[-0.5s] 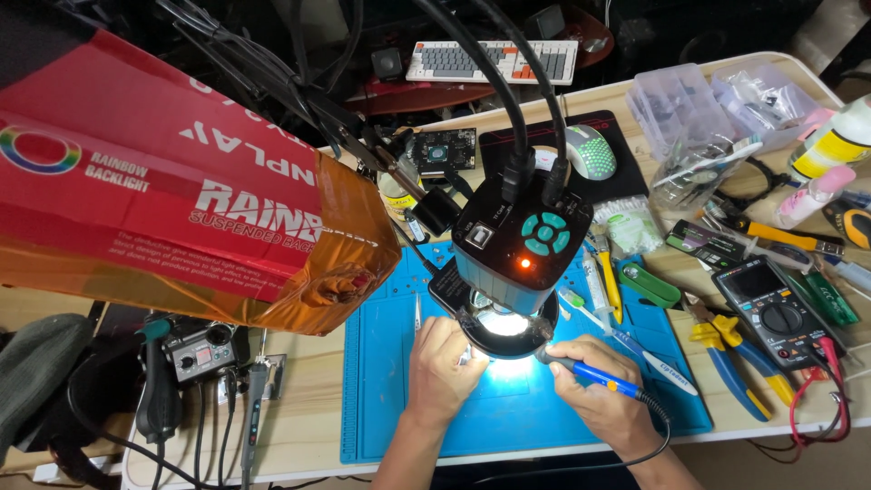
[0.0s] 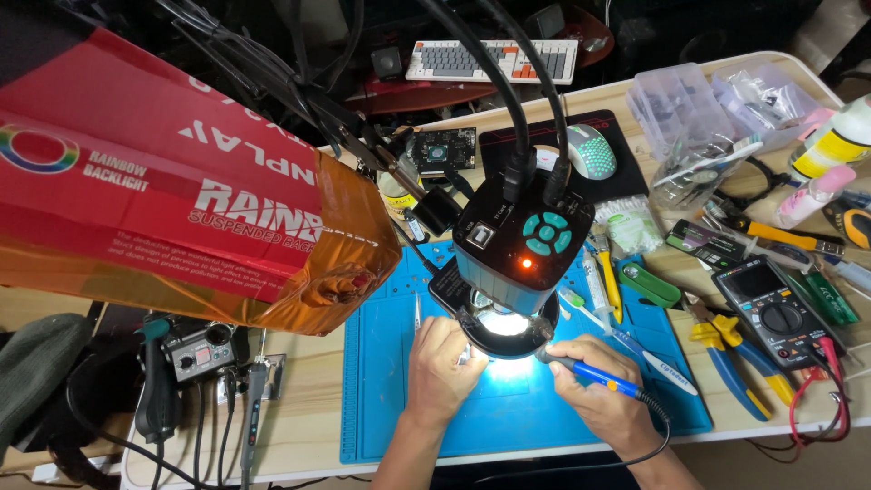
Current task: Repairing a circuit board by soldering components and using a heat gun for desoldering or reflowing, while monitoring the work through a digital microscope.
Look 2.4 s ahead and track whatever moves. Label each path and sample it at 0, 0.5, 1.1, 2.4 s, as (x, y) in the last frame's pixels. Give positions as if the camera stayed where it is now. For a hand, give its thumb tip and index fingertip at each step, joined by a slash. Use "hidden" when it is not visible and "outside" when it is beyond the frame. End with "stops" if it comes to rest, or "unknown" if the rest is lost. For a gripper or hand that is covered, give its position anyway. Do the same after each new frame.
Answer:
blue soldering iron: (593, 374) (594, 374) (594, 375) (726, 484)
small coil of solder wire: (464, 357) (463, 357) (463, 356) (442, 356)
right hand: (555, 363)/(549, 352) (555, 363)/(549, 352) (555, 363)/(549, 351) (679, 439)/(692, 420)

